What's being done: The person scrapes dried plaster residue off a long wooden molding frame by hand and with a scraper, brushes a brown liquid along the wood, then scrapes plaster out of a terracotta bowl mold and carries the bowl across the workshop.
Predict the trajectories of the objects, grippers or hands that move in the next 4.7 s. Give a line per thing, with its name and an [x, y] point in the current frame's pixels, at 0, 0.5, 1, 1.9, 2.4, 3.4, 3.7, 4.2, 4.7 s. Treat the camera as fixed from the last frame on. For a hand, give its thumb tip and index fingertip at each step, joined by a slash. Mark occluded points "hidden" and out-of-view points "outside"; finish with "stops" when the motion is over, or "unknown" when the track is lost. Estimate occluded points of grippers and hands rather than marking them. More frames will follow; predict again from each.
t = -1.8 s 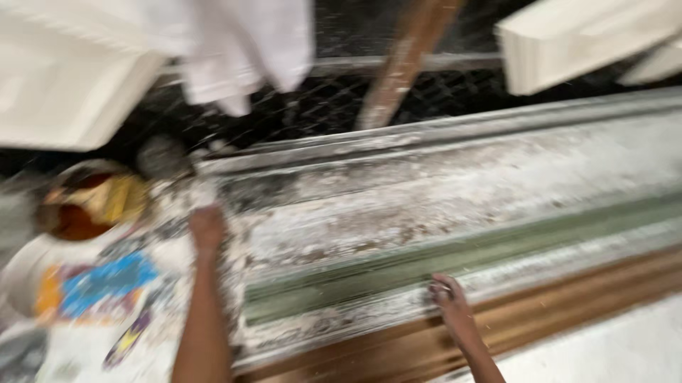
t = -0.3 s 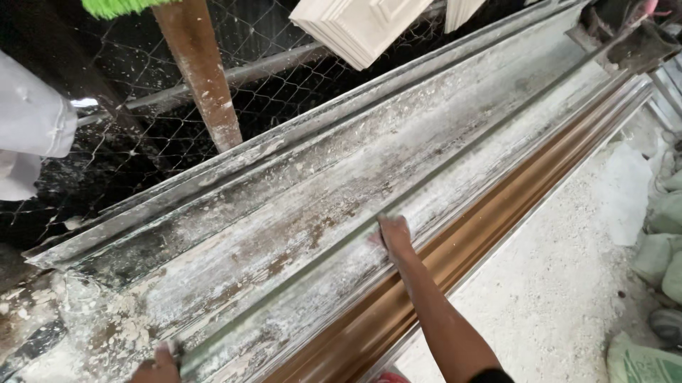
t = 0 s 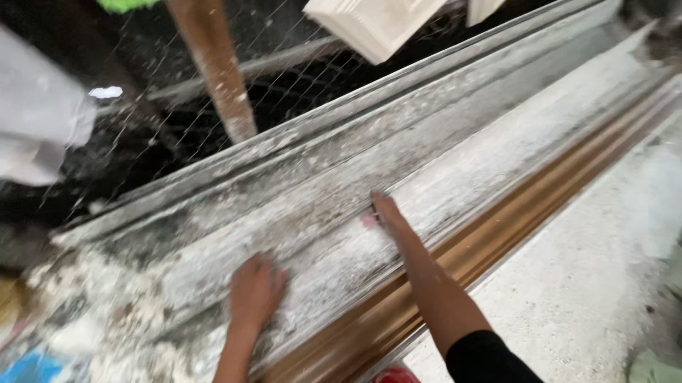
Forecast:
long green molding mold with grey back: [416, 197] [359, 209] [350, 212] [351, 212] [359, 213] [360, 214] [357, 216] [356, 217] [365, 214]
left hand: [284, 270]/[269, 251] [278, 258]/[250, 234] [147, 333]/[122, 346] [138, 341]/[141, 340] [251, 272]/[232, 260] [258, 272]/[237, 251] [259, 275]/[245, 265] [261, 273]/[244, 256] [213, 304]/[189, 300]
right hand: [372, 185]/[368, 200] [359, 183]/[359, 198] [355, 182]/[356, 195] [362, 179]/[363, 195] [365, 180]/[368, 198] [372, 180]/[373, 198] [374, 182]/[375, 200] stops

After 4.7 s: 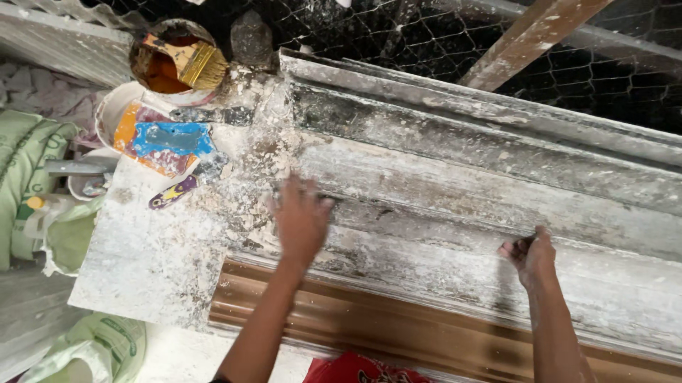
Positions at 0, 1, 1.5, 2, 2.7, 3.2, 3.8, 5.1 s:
long green molding mold with grey back: [485, 236] [662, 307] [664, 263] [610, 202] [585, 185] stops
long brown molding mold with grey back: [448, 335] [448, 335] [448, 335] [448, 335] [448, 335] [511, 374] [453, 355] [514, 323]
left hand: [331, 201]/[317, 182] [383, 273]/[391, 257] [409, 221]/[411, 226] [418, 158]/[416, 153] [434, 144]/[439, 125] [267, 275]/[249, 254] [233, 280]/[214, 276] [396, 296]/[395, 285]
right hand: [541, 226]/[525, 237] [571, 310]/[556, 296] outside outside [566, 293]/[567, 283] outside/[508, 381] [496, 377]/[503, 370] [565, 311]/[582, 322]

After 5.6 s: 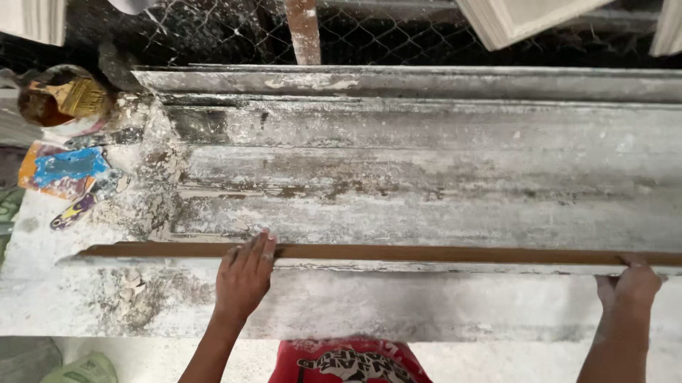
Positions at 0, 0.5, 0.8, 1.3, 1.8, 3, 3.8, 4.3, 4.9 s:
long brown molding mold with grey back: [416, 255] [419, 214] [417, 150] [392, 117] [379, 117] [311, 129] stops
putty knife with purple and yellow handle: [78, 209] [78, 209] [78, 209] [78, 209] [78, 209] [75, 261] [82, 292] [64, 329] [142, 327]
left hand: [264, 255]/[271, 235] [277, 211]/[277, 207] [292, 143]/[295, 135] [299, 115]/[295, 105] [309, 104]/[301, 81] [57, 287]/[80, 259] [59, 305]/[97, 292] [41, 343]/[70, 334] [112, 360]/[131, 347]
right hand: [630, 250]/[627, 249] [643, 220]/[654, 226] [630, 163]/[642, 167] unknown

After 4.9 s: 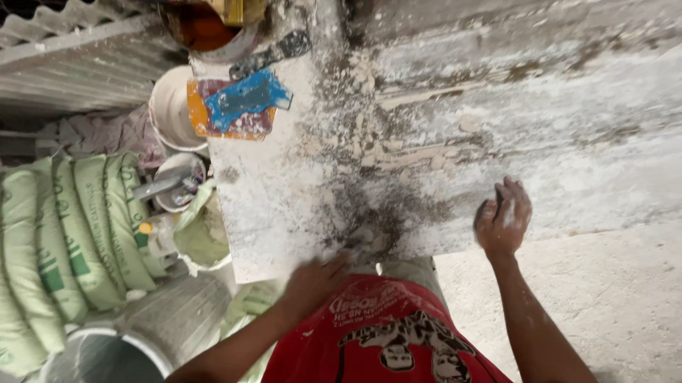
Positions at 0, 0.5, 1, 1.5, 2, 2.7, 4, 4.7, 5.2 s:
putty knife with purple and yellow handle: [350, 251] [293, 211] [343, 175] [420, 148] [402, 100] [395, 102] [245, 70] stops
orange flat plastic scraper: [198, 110] [198, 110] [198, 110] [198, 110] [198, 110] [198, 110] [202, 105] [214, 154] [280, 185]
left hand: [335, 284]/[346, 270] [266, 237]/[289, 218] [314, 195]/[338, 186] [376, 170]/[400, 161] [375, 127]/[381, 118] [354, 134]/[374, 123] [206, 113]/[192, 124] [192, 128]/[187, 132] [311, 186]/[297, 180]
right hand: [493, 199]/[498, 186] [492, 198]/[498, 185] [491, 199]/[498, 188] [491, 199]/[498, 187] [488, 204]/[497, 191] [489, 206]/[496, 192] [502, 173]/[506, 164] [500, 176]/[512, 161] [513, 157]/[522, 142]

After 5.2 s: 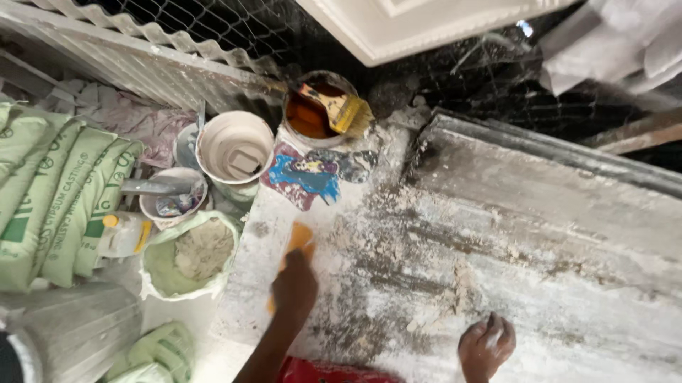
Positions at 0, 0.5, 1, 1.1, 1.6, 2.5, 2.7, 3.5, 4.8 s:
orange flat plastic scraper: [294, 261] [372, 216] [395, 227] [477, 245] [300, 331] [482, 315] [537, 322] [548, 338] [639, 313]
left hand: [314, 270]/[303, 258] [385, 215]/[379, 214] [407, 222]/[399, 220] [474, 239]/[463, 233] [287, 304]/[276, 286] [480, 292]/[469, 278] [529, 297]/[518, 273] [514, 322]/[505, 306] [630, 296]/[623, 277]
right hand: [484, 323]/[494, 315] [482, 321]/[499, 316] [554, 313]/[565, 296] [554, 312]/[567, 296] [565, 310]/[576, 294] outside outside/[583, 382] outside/[666, 381] outside

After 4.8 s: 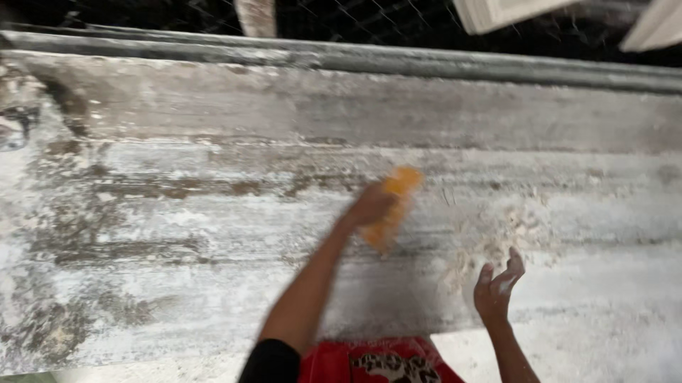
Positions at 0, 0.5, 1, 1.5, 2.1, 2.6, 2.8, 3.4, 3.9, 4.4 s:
orange flat plastic scraper: [392, 207] [400, 185] [329, 252] [524, 228] [449, 272] [436, 364] [453, 365] [473, 322] [395, 265] [429, 256]
left hand: [396, 192]/[394, 175] [409, 172]/[405, 164] [336, 245]/[325, 232] [519, 230]/[513, 212] [456, 270]/[438, 247] [432, 356]/[412, 336] [451, 369]/[436, 356] [466, 322]/[446, 312] [404, 249]/[393, 230] [445, 240]/[433, 222]
right hand: [487, 267]/[510, 254] [529, 255]/[538, 240] [538, 254]/[539, 231] [556, 239]/[565, 221] [578, 314]/[589, 296] [489, 294]/[486, 286] [505, 294]/[495, 286] [556, 259]/[553, 242] [603, 272]/[610, 255] [597, 264]/[604, 249]

